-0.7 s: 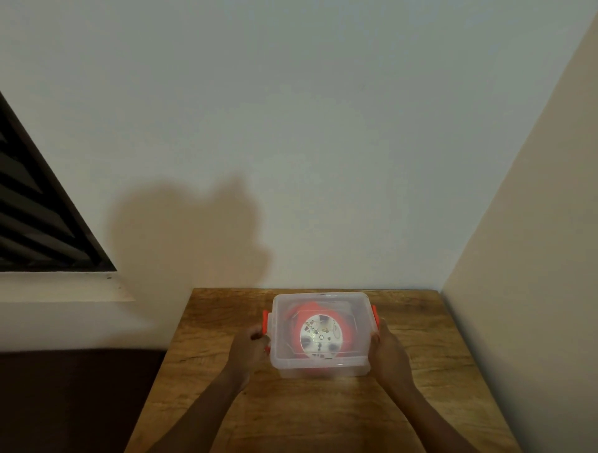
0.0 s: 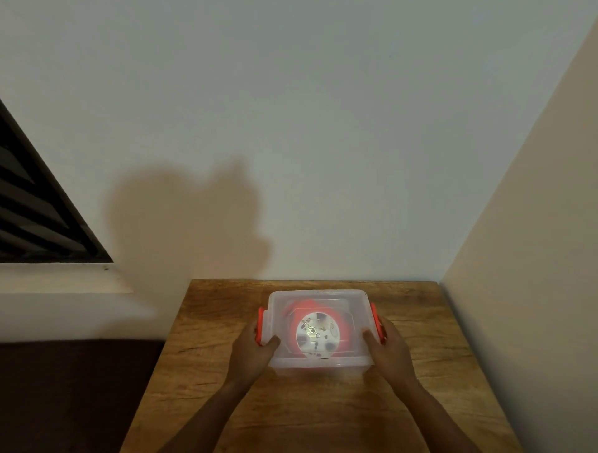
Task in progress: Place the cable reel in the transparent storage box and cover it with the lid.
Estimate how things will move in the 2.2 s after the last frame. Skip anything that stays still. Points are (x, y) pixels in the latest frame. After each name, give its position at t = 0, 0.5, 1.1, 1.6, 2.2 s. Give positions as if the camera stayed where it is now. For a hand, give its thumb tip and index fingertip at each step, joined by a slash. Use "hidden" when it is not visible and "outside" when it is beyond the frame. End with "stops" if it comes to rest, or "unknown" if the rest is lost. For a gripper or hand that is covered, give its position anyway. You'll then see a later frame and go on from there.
transparent lidded storage box with red cable reel inside: (319, 332) (318, 333) (328, 334) (396, 300) (415, 292)
left hand: (278, 335)/(266, 316) (275, 331)/(267, 315) (273, 320)/(283, 315) (342, 289)/(355, 279) (385, 292)/(381, 272)
right hand: (363, 328)/(372, 314) (365, 326)/(373, 306) (377, 328)/(383, 307) (452, 296)/(456, 278) (462, 285)/(463, 274)

